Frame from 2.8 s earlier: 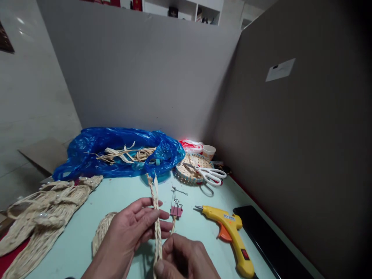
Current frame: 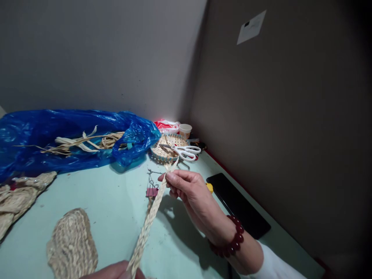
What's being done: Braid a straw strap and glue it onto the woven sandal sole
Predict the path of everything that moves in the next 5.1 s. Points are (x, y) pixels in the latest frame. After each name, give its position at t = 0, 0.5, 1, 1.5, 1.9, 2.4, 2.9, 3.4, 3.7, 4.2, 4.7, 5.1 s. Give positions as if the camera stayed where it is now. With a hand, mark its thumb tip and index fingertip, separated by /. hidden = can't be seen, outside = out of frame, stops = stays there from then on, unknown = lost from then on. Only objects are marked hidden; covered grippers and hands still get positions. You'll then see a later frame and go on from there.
bunch of braided straw strands: (149, 221) (139, 250) (130, 254) (135, 258) (132, 254) (127, 260) (118, 229) (130, 227) (130, 226) (113, 227) (110, 228) (98, 222)
single braided straw strand: (149, 206) (149, 206) (149, 206) (149, 206) (149, 206) (149, 206) (149, 206) (149, 206) (149, 206) (109, 257) (105, 259) (118, 247)
pink binder clip: (152, 192) (152, 192) (152, 192) (152, 192) (152, 192) (152, 192) (152, 192) (148, 191) (148, 190) (139, 187) (140, 188) (142, 192)
right hand: (166, 173)/(163, 187) (154, 191)/(150, 207) (149, 197)/(149, 221) (147, 200)/(149, 214) (145, 203)/(147, 217) (146, 197)/(145, 211) (160, 195)/(160, 200) (155, 188)/(156, 194) (152, 186)/(154, 193) (141, 174)/(144, 186) (139, 175)/(143, 186) (141, 184)/(142, 193)

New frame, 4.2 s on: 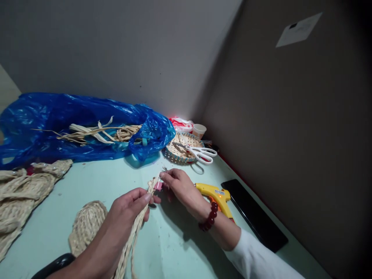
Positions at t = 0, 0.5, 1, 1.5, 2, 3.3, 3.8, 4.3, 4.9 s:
bunch of braided straw strands: (137, 225) (134, 227) (133, 223) (155, 231) (147, 220) (134, 219) (133, 236) (153, 261) (171, 236)
single braided straw strand: (133, 256) (130, 255) (142, 246) (154, 236) (166, 227) (153, 230) (154, 234) hidden hidden
pink binder clip: (159, 185) (159, 186) (161, 191) (164, 189) (167, 187) stops
left hand: (156, 191)/(158, 197) (157, 191)/(158, 200) (153, 188)/(153, 191) (172, 207)/(168, 212) (161, 194)/(157, 202) (148, 178)/(145, 182) (155, 186)/(156, 192) (178, 215)/(179, 230) (171, 207)/(169, 192)
right hand: (161, 173)/(163, 185) (158, 173)/(162, 185) (159, 182)/(160, 191) (173, 200)/(166, 194) (186, 185)/(180, 188) unknown

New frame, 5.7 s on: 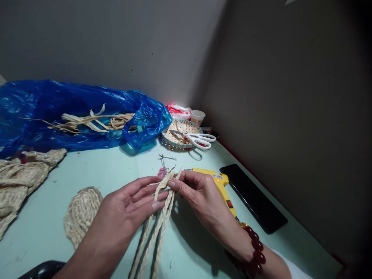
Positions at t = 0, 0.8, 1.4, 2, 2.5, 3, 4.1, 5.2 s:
bunch of braided straw strands: (160, 219) (160, 225) (156, 231) (155, 241) (160, 230) (159, 225) (146, 230) (149, 226)
left hand: (166, 195)/(160, 180) (169, 204)/(167, 195) (161, 203)/(163, 216) (159, 207)/(154, 223) (168, 213)/(170, 218) (167, 207)/(171, 222) (162, 204)/(156, 237) unknown
right hand: (169, 180)/(175, 194) (162, 186)/(168, 200) (160, 194)/(170, 215) (154, 199)/(163, 219) (155, 195)/(169, 213) (158, 194)/(168, 212) (151, 204)/(154, 206) (151, 221)/(156, 221)

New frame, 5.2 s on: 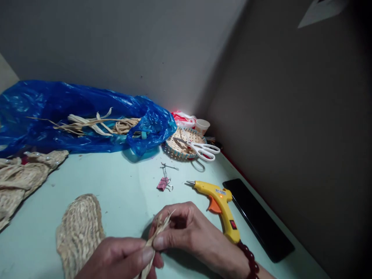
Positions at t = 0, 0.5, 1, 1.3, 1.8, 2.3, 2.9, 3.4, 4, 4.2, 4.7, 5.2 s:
bunch of braided straw strands: (149, 252) (157, 237) (142, 226) (136, 221) (133, 217) (140, 204) (145, 202) (146, 201) (143, 206) (139, 214) (137, 221) (151, 218)
pink binder clip: (163, 184) (163, 184) (163, 184) (163, 184) (164, 181) (166, 175) (164, 178) (165, 178) (164, 179) (164, 181) (165, 181) (165, 184)
right hand: (153, 247)/(157, 244) (154, 247)/(154, 227) (218, 209)/(208, 214) (193, 188)/(192, 195) (172, 181)/(171, 189) (166, 180)/(169, 174) (174, 176)/(170, 185) (176, 177)/(171, 187) (177, 177)/(169, 187) (177, 178)/(168, 187) (173, 179)/(168, 186) (176, 179)/(172, 171)

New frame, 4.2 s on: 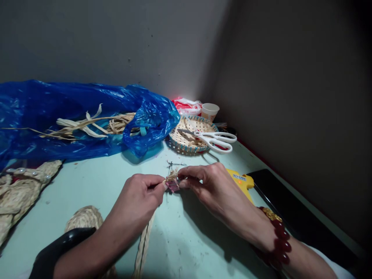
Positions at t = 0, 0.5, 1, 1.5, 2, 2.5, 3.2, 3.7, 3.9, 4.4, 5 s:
bunch of braided straw strands: (146, 231) (145, 240) (162, 234) (172, 243) (165, 234) (166, 236) (171, 234) (172, 234) (172, 235) (171, 237) (168, 234)
pink binder clip: (173, 185) (173, 185) (174, 189) (174, 194) stops
left hand: (168, 183)/(162, 202) (171, 185)/(164, 205) (176, 195)/(175, 206) (182, 207)/(177, 221) (173, 206)/(172, 218) (171, 211)/(167, 213) (182, 218)/(167, 218) (178, 216)/(169, 230) (183, 219)/(168, 230) (189, 221)/(169, 233) (191, 230)/(169, 229)
right hand: (187, 180)/(178, 192) (183, 181)/(178, 190) (186, 182)/(180, 171) (174, 226)/(173, 234) (177, 204)/(176, 215) (162, 230)/(162, 228) (180, 232)/(186, 245) (171, 237)/(179, 259) (168, 244)/(179, 274) (167, 264)/outside (171, 227)/(172, 231)

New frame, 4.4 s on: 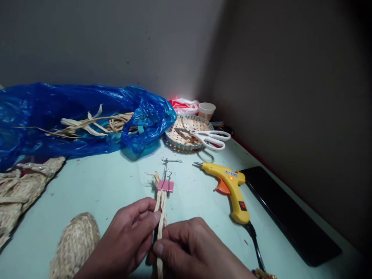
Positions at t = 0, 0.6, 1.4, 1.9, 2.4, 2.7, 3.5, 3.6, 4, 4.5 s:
bunch of braided straw strands: (161, 225) (159, 222) (164, 224) (163, 221) (163, 223) (161, 223) (158, 216) (158, 216) (156, 217) (153, 218)
left hand: (177, 211)/(160, 221) (179, 219)/(161, 219) (161, 206)/(160, 216) (165, 208)/(162, 222) (162, 212)/(168, 212) (165, 211)/(167, 210) (159, 214)/(164, 205) (158, 212)/(164, 206) (160, 214)/(167, 212) (159, 216)/(164, 213)
right hand: (157, 248)/(173, 267) (162, 217)/(163, 221) (168, 205)/(168, 219) (169, 210)/(168, 223) (168, 218)/(167, 223) (162, 222)/(161, 222) (160, 221)/(159, 218) (163, 222)/(160, 215) (161, 215)/(159, 212) (161, 206)/(159, 219)

